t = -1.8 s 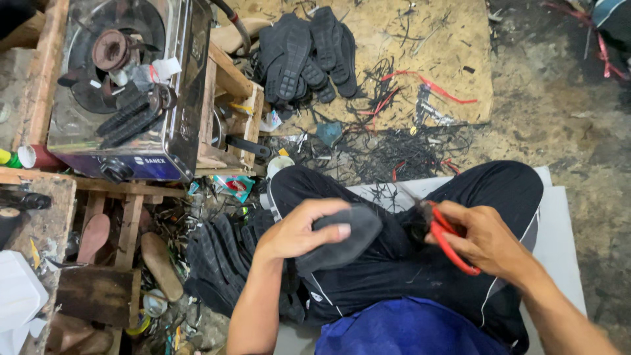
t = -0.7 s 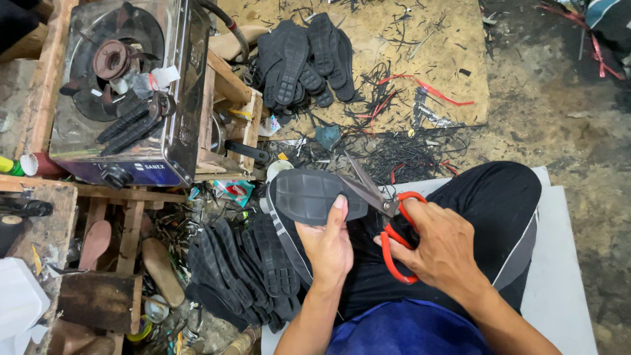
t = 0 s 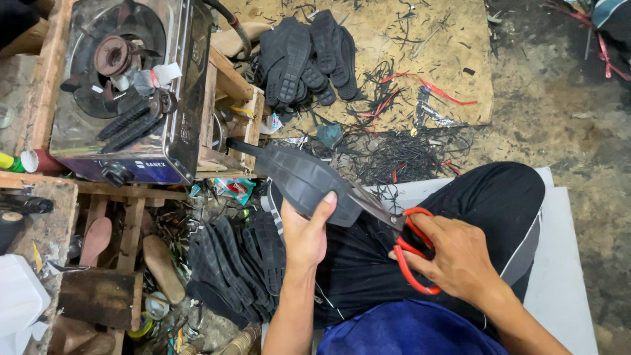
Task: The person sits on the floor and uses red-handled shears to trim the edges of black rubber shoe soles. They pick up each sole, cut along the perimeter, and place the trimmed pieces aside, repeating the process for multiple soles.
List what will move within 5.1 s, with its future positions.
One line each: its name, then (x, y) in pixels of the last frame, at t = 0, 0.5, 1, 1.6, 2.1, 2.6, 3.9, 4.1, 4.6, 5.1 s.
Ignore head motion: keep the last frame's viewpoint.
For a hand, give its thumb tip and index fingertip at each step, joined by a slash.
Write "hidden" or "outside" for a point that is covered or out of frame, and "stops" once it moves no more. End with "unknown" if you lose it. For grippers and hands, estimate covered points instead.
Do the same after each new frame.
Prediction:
red-handled shears: (398, 224) (391, 222) (392, 222) (395, 228) (394, 221) (411, 215) (433, 196) (446, 192) (420, 213) (459, 194)
black rubber shoe sole: (308, 184) (306, 184) (309, 183) (306, 180) (318, 182) (320, 184) (331, 186) (319, 186) (318, 188) (259, 283)
left hand: (332, 197)/(315, 175) (338, 204)/(316, 180) (341, 210)/(319, 182) (337, 203)/(303, 166) (349, 210)/(316, 167) (346, 212)/(320, 170) (337, 206)/(300, 170) (327, 208)/(288, 172) (327, 210)/(287, 171) (225, 284)/(202, 272)
right hand: (396, 254)/(412, 220) (389, 253)/(406, 219) (394, 251)/(406, 219) (394, 259)/(410, 224) (395, 252)/(410, 218) (403, 238)/(417, 230) (424, 219)/(411, 209) (431, 217)/(422, 208) (418, 237)/(410, 229) (456, 204)/(443, 211)

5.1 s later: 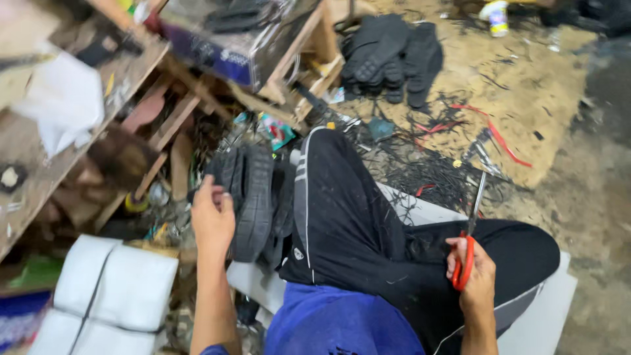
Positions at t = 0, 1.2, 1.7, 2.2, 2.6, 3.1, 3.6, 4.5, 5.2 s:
red-handled shears: (469, 231) (553, 224) (487, 223) (468, 233) (461, 229) (473, 212) (475, 204) (428, 231) (418, 224)
black rubber shoe sole: hidden hidden hidden hidden hidden hidden hidden (384, 159) (381, 172)
bunch of black rubber soles: (422, 61) (422, 61) (422, 61) (422, 61) (421, 54) (411, 97) (390, 119) (410, 98) (410, 98)
left hand: (228, 196)/(216, 176) (377, 254)/(376, 227) (360, 134)/(354, 116) (444, 80)/(431, 39) (437, 75)/(441, 62) (417, 96)/(437, 94) (375, 114)/(369, 102) (376, 146)/(374, 131) (377, 155)/(376, 140)
right hand: (461, 238)/(446, 240) (522, 223)/(524, 224) (473, 230)/(502, 223) (458, 246)/(484, 240) (450, 243)/(474, 234) (460, 223)/(485, 216) (463, 210)/(488, 201) (411, 251)/(438, 243) (393, 246)/(430, 228)

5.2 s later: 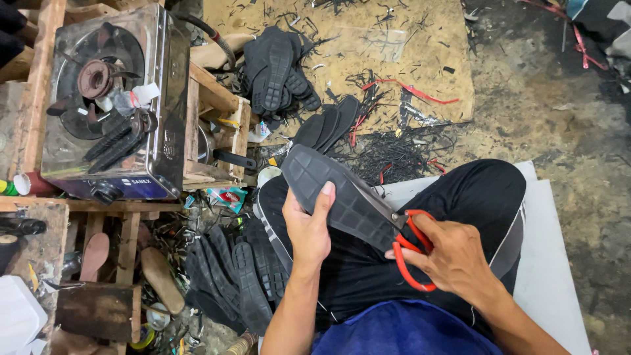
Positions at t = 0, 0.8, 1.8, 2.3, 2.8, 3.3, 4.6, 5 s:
red-handled shears: (399, 222) (401, 234) (394, 226) (395, 224) (400, 225) (407, 222) (414, 229) (423, 214)
black rubber shoe sole: (340, 199) (343, 204) (345, 222) (349, 225) (349, 228) (338, 244) (329, 249) (270, 121)
left hand: (328, 187)/(319, 172) (331, 193)/(323, 177) (343, 212)/(334, 187) (350, 217)/(342, 191) (351, 220)/(347, 193) (347, 243)/(354, 198) (337, 247)/(348, 223) (305, 194)/(279, 165)
right hand: (390, 255)/(411, 219) (392, 267)/(406, 235) (383, 266)/(409, 231) (386, 261)/(408, 224) (392, 262)/(408, 224) (406, 268)/(427, 218) (427, 262)/(434, 221) (416, 241)/(422, 234)

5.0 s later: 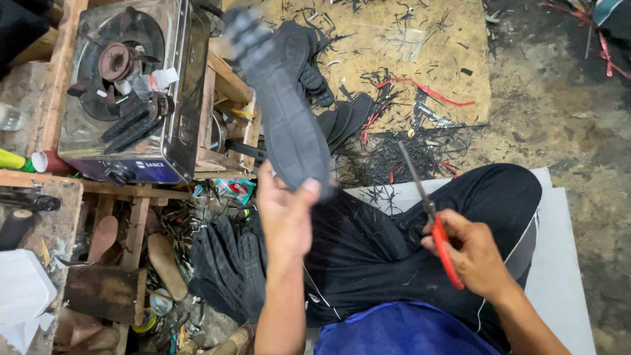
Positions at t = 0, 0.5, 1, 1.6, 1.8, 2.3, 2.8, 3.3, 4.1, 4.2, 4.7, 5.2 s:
red-handled shears: (432, 215) (390, 215) (394, 221) (392, 231) (388, 221) (397, 229) (400, 222) (408, 220) (410, 226) (405, 224) (395, 217) (404, 225)
black rubber shoe sole: (284, 110) (296, 199) (301, 189) (299, 185) (315, 188) (314, 183) (323, 178) (340, 195) (336, 199) (340, 200) (351, 219) (332, 233)
left hand: (315, 186)/(291, 156) (344, 204)/(294, 174) (344, 209)/(306, 165) (334, 205)/(312, 184) (351, 212)/(327, 186) (337, 199)/(322, 178) (345, 201)/(323, 169) (338, 192)/(330, 170) (330, 192)/(325, 176) (334, 196)/(328, 179) (350, 209)/(345, 188) (341, 219)/(345, 191)
right hand: (423, 241)/(430, 235) (377, 252)/(405, 216) (386, 260)/(410, 221) (385, 270)/(403, 223) (376, 260)/(403, 223) (385, 265)/(406, 225) (393, 254)/(413, 242) (399, 246)/(415, 226) (399, 254)/(415, 225) (396, 254)/(413, 223) (388, 251)/(411, 219) (407, 258)/(423, 222)

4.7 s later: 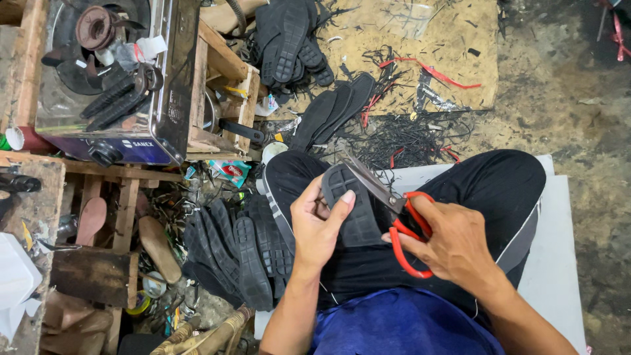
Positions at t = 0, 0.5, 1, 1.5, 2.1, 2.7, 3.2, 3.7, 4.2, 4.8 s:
red-handled shears: (396, 204) (406, 212) (409, 220) (411, 229) (406, 224) (392, 227) (389, 216) (392, 210) (398, 224) (397, 221)
black rubber shoe sole: (351, 205) (332, 219) (323, 229) (316, 241) (303, 170) (291, 182) (294, 186) (309, 186) (303, 176) (308, 175)
left hand: (351, 195)/(345, 173) (342, 205)/(346, 176) (334, 224)/(346, 197) (333, 236)/(350, 218) (337, 184)/(320, 161) (316, 187)/(297, 171) (326, 194)/(306, 175) (341, 203)/(327, 180) (333, 204)/(310, 152) (341, 207)/(317, 155)
right hand: (388, 238)/(413, 206) (408, 246)/(425, 209) (416, 252)/(429, 215) (424, 259)/(433, 225) (402, 254)/(420, 239) (387, 267)/(399, 225) (379, 253)/(404, 215) (382, 250)/(410, 214) (395, 258)/(411, 225) (395, 253)/(408, 217)

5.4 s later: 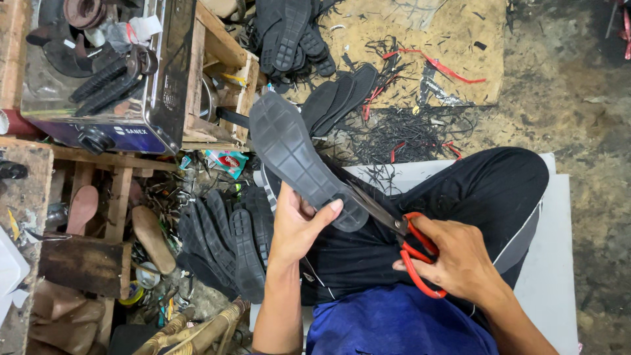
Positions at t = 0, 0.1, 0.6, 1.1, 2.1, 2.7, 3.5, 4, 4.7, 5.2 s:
red-handled shears: (401, 227) (400, 226) (397, 224) (398, 224) (410, 218) (401, 218) (421, 219) (423, 207) (403, 227) (433, 203)
black rubber shoe sole: (303, 163) (305, 162) (317, 174) (311, 167) (319, 174) (322, 179) (330, 186) (333, 173) (299, 169) (246, 233)
left hand: (337, 205)/(316, 169) (341, 208)/(321, 172) (334, 201)/(324, 173) (329, 194)/(310, 162) (329, 190)/(310, 167) (336, 194)/(317, 170) (331, 196)/(327, 175) (359, 198)/(338, 162) (317, 185)/(275, 154) (233, 249)/(203, 242)
right hand: (397, 269)/(410, 224) (396, 267)/(407, 221) (392, 260)/(411, 226) (394, 261)/(412, 222) (400, 250)/(418, 227) (399, 248)/(420, 218) (413, 250)/(418, 232) (415, 227)/(410, 226) (399, 248)/(396, 242) (429, 217)/(424, 217)

